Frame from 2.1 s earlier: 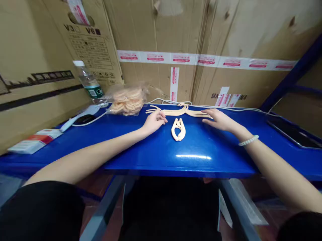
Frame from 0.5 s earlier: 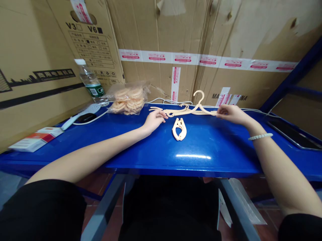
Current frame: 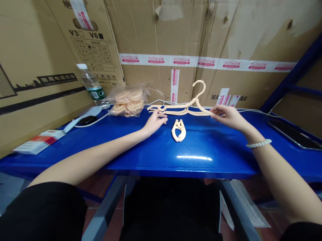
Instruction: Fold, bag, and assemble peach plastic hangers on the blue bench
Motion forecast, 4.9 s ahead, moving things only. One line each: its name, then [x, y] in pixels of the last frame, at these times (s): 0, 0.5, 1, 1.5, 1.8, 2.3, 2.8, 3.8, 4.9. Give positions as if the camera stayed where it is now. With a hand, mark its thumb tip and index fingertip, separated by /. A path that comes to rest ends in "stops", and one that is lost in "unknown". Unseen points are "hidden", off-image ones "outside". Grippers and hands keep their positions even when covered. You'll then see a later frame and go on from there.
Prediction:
peach folding hanger: [195, 100] [189, 106] [185, 109] [184, 109] [183, 108] [185, 108] [185, 128] [185, 122] [186, 130]
left hand: [166, 119]/[164, 111] [166, 116]/[161, 108] [169, 119]/[171, 116] [168, 118]/[169, 116] [169, 118]/[170, 115] [170, 118]/[170, 116] [172, 113]/[167, 110] [179, 127]/[180, 120] [179, 129]/[178, 120]
right hand: [210, 116]/[209, 114] [206, 118]/[205, 117] [208, 117]/[204, 117] [212, 112]/[208, 113] [209, 112]/[207, 99] [210, 109]/[208, 104] [203, 113]/[211, 109] [191, 129]/[183, 122] [191, 133]/[184, 132]

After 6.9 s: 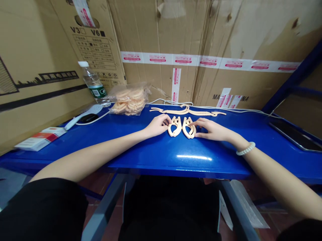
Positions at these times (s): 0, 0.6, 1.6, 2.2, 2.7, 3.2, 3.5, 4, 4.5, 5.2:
peach folding hanger: [188, 110] [188, 110] [188, 110] [188, 110] [190, 113] [194, 103] [198, 96] [186, 106] [185, 107] [183, 104]
left hand: [166, 128]/[170, 125] [164, 127]/[169, 123] [165, 124]/[168, 120] [164, 124]/[168, 121] [164, 123]/[168, 120] [164, 122]/[168, 119] [164, 119]/[164, 111] [169, 119]/[170, 111] [167, 116]/[168, 113] [167, 114]/[168, 112]
right hand: [193, 135]/[188, 126] [193, 135]/[188, 125] [207, 123]/[203, 116] [203, 123]/[202, 114] [208, 120]/[206, 121] [211, 115]/[212, 113] [213, 112]/[212, 110] [205, 119]/[201, 116] [211, 113]/[208, 113] [207, 114]/[210, 100]

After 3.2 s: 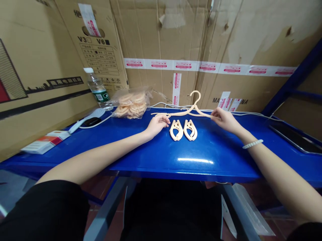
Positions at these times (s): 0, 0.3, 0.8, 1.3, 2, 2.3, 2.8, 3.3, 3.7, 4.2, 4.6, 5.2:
peach folding hanger: [194, 107] [198, 100] [186, 110] [186, 111] [183, 108] [183, 108] [187, 132] [183, 129] [185, 127] [186, 126] [200, 122] [198, 129]
left hand: [165, 125]/[168, 122] [165, 122]/[165, 114] [170, 122]/[171, 114] [167, 119]/[169, 116] [167, 117]/[169, 115] [169, 118]/[169, 115] [175, 123]/[171, 119] [174, 124]/[172, 114] [177, 130]/[181, 126] [178, 133]/[183, 123] [176, 130]/[178, 129] [182, 148]/[188, 136]
right hand: [211, 118]/[212, 116] [213, 115]/[212, 113] [205, 122]/[201, 119] [211, 116]/[208, 116] [207, 117]/[209, 104] [206, 117]/[202, 110] [203, 117]/[203, 109] [192, 131]/[189, 129] [191, 133]/[186, 126] [191, 133]/[185, 126] [201, 126]/[196, 121] [201, 137]/[195, 126]

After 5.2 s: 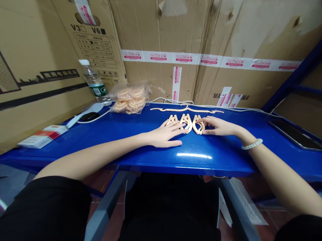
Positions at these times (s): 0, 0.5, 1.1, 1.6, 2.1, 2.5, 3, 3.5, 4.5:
peach folding hanger: [187, 109] [187, 109] [187, 109] [190, 110] [190, 109] [190, 109] [191, 110] [192, 109] [184, 102]
left hand: [182, 144]/[188, 132] [165, 112]/[167, 112] [164, 114]/[166, 112] [164, 114]/[166, 113] [164, 114]/[166, 113] [164, 115]/[166, 114] [165, 116]/[167, 115] [165, 116]/[167, 115] [171, 116]/[168, 107]
right hand: [201, 133]/[195, 122] [204, 116]/[204, 108] [204, 116]/[203, 113] [209, 115]/[206, 114] [209, 116]/[206, 113] [209, 116]/[205, 114] [208, 116]/[206, 115] [209, 115]/[209, 116] [208, 113]/[207, 113]

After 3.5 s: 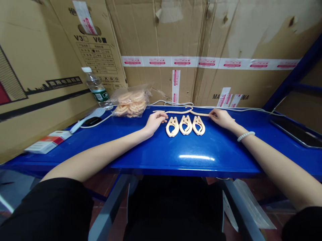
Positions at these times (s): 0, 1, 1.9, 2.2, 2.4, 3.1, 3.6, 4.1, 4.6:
peach folding hanger: [191, 111] [182, 105] [183, 104] [186, 106] [185, 121] [183, 127] [184, 124] [185, 128] [212, 120]
left hand: [165, 118]/[167, 117] [171, 119]/[168, 109] [170, 117]/[170, 112] [169, 113]/[167, 108] [172, 115]/[168, 108] [179, 121]/[172, 117] [179, 123]/[175, 119] [180, 126]/[179, 123] [177, 124]/[179, 121]
right hand: [209, 116]/[209, 116] [207, 114]/[207, 114] [207, 112]/[205, 105] [209, 109]/[208, 103] [208, 109]/[208, 105] [192, 128]/[185, 124] [193, 127]/[185, 120] [193, 132]/[183, 124] [210, 115]/[205, 115]

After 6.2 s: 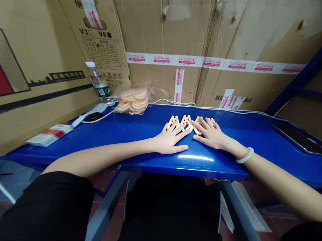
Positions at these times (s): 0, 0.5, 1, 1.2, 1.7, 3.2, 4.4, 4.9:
peach folding hanger: [173, 124] [172, 121] [173, 110] stops
peach folding hanger: [186, 124] [185, 121] [184, 110] stops
peach folding hanger: [198, 125] [196, 118] [194, 113] stops
peach folding hanger: [212, 125] [208, 118] [205, 113] [204, 112] [205, 111] [206, 113] [209, 122] [225, 147]
clear plastic bag: hidden hidden hidden hidden [139, 93] [194, 138] [187, 141] [192, 142]
left hand: [188, 148]/[192, 130] [186, 142]/[189, 125] [186, 125]/[186, 114] [185, 125]/[186, 114] [167, 103]/[171, 100] [189, 134]/[193, 128] [182, 155]/[188, 151] [180, 148]/[185, 150]

